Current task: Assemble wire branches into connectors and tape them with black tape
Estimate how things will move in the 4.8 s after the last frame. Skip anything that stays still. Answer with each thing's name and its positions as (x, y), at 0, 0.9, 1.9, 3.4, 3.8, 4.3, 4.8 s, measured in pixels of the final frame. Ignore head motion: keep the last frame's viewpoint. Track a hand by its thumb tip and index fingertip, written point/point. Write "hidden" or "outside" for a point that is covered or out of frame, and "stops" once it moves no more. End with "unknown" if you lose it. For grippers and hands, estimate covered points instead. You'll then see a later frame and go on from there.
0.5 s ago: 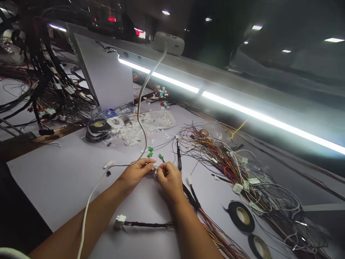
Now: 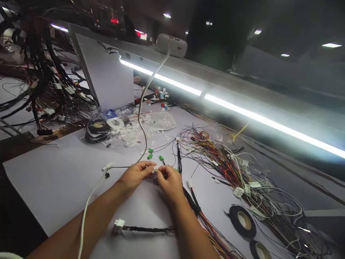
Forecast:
multicolored wire harness with connectors: (196, 209) (184, 244) (199, 244) (174, 224) (199, 253) (204, 255) outside
large black tape roll: (243, 221) (243, 221) (232, 222) (139, 212) (141, 209) (145, 211) (142, 225)
left hand: (156, 168)/(156, 165) (147, 181)/(144, 185) (149, 189)/(148, 185) (144, 190)/(146, 189) (144, 193)/(145, 191) (145, 185)/(150, 181) (147, 183)/(152, 178)
right hand: (160, 172)/(157, 175) (157, 205)/(152, 209) (228, 224)/(224, 208) (168, 219)/(161, 199) (147, 203)/(146, 184) (156, 213)/(151, 197) (162, 226)/(158, 208)

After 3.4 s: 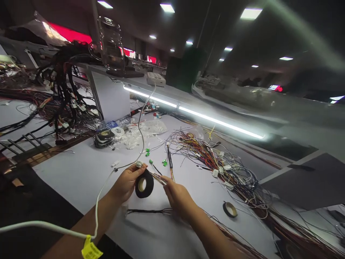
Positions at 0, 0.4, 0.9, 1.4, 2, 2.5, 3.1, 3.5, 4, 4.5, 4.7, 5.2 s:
multicolored wire harness with connectors: (167, 187) (182, 198) (185, 196) (187, 199) (197, 205) (181, 200) (185, 198) (182, 201) (173, 193) (177, 201) (177, 202) (176, 205)
large black tape roll: (144, 184) (145, 183) (148, 183) (146, 190) (171, 182) (169, 181) (175, 184) (169, 189) (165, 194) (166, 198) (165, 197) (163, 194)
left hand: (147, 167)/(148, 168) (147, 168)/(147, 169) (147, 163)/(150, 163) (149, 161)/(151, 161) (153, 157)/(155, 160) (169, 172)/(172, 174) (172, 170)/(174, 173) (164, 167)/(167, 171) (162, 169)/(167, 166) (163, 169)/(167, 167) (165, 170)/(169, 169) (163, 169)/(165, 169)
right hand: (164, 187)/(158, 177) (149, 175)/(147, 165) (155, 179)/(151, 170) (159, 184)/(156, 175) (171, 181)/(168, 175) (177, 181)/(181, 168) (182, 186)/(183, 173) (170, 222)/(166, 230) (170, 180)/(167, 182) (172, 181)/(169, 182) (172, 181)/(169, 182) (170, 198)/(171, 194)

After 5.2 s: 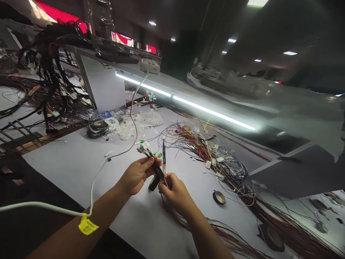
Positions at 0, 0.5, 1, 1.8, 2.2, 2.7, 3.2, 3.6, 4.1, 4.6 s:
multicolored wire harness with connectors: (166, 193) (174, 196) (173, 197) (169, 186) (170, 183) (176, 193) (175, 185) (175, 184) (178, 189) (187, 204)
large black tape roll: (154, 183) (157, 184) (160, 179) (162, 174) (157, 184) (173, 172) (166, 190) (163, 192) (170, 179) (174, 186)
left hand: (154, 158)/(156, 159) (153, 161)/(155, 160) (156, 167)/(161, 163) (161, 176)/(158, 170) (160, 171)/(165, 177) (167, 173)/(168, 177) (176, 178)/(176, 179) (170, 178)/(171, 175) (178, 181)/(177, 177) (184, 179)/(185, 183)
right hand: (161, 186)/(162, 182) (166, 181)/(165, 189) (167, 180)/(165, 188) (161, 184)/(162, 194) (164, 182)/(160, 186) (169, 173)/(171, 164) (168, 182)/(163, 167) (170, 189)/(168, 173) (175, 183)/(177, 168) (176, 181)/(176, 167)

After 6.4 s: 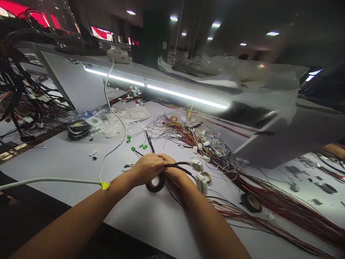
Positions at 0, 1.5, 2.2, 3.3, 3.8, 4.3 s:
multicolored wire harness with connectors: (172, 187) (173, 186) (173, 184) (169, 181) (165, 184) (150, 174)
large black tape roll: (155, 181) (175, 168) (164, 183) (162, 183) (190, 170) (190, 170)
left hand: (167, 168)/(167, 172) (165, 174)/(166, 177) (163, 167)/(164, 171) (165, 176)/(161, 176) (156, 178)/(157, 184) (144, 148)/(146, 155)
right hand: (163, 164)/(160, 158) (173, 168)/(171, 160) (172, 186)/(167, 176) (159, 191)/(156, 192) (156, 158)/(159, 164) (145, 157)/(144, 161)

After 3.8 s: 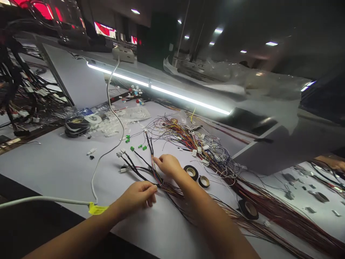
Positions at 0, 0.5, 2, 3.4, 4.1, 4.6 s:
multicolored wire harness with connectors: (164, 187) (150, 176) (144, 171) (147, 171) (155, 174) (157, 175)
large black tape roll: (190, 173) (190, 173) (132, 160) (138, 167) (151, 162) (155, 162)
left hand: (155, 180)/(156, 187) (145, 149)/(146, 156) (135, 152)/(137, 152) (138, 143)/(142, 146) (154, 154)/(157, 157) (153, 152)/(158, 157)
right hand: (155, 160)/(159, 166) (145, 159)/(143, 163) (139, 155)/(140, 149) (145, 170)/(142, 156) (155, 163)/(159, 153) (160, 163)/(163, 156)

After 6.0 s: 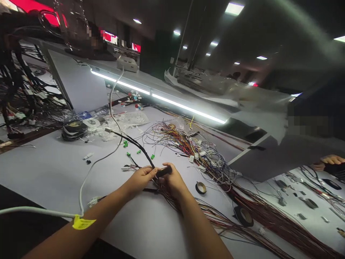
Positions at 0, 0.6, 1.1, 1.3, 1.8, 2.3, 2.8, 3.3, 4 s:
multicolored wire harness with connectors: (163, 187) (164, 191) (164, 190) (166, 189) (170, 195) (168, 192) (166, 191) (166, 198) (165, 191)
large black tape roll: (164, 171) (158, 185) (154, 187) (152, 187) (171, 181) (161, 185) (151, 189) (169, 184) hidden
left hand: (159, 170)/(162, 176) (159, 167)/(156, 175) (165, 177)/(163, 180) (161, 169)/(157, 175) (157, 181)/(160, 183) (157, 187)/(163, 188) (166, 177)/(161, 179) (154, 188)/(157, 190) (167, 177)/(164, 182)
right hand: (159, 172)/(163, 165) (164, 186)/(161, 178) (158, 173)/(156, 170) (163, 185)/(160, 179) (171, 181)/(168, 172) (155, 171)/(150, 168) (160, 193)/(159, 182) (169, 183)/(164, 175) (169, 186)/(164, 181)

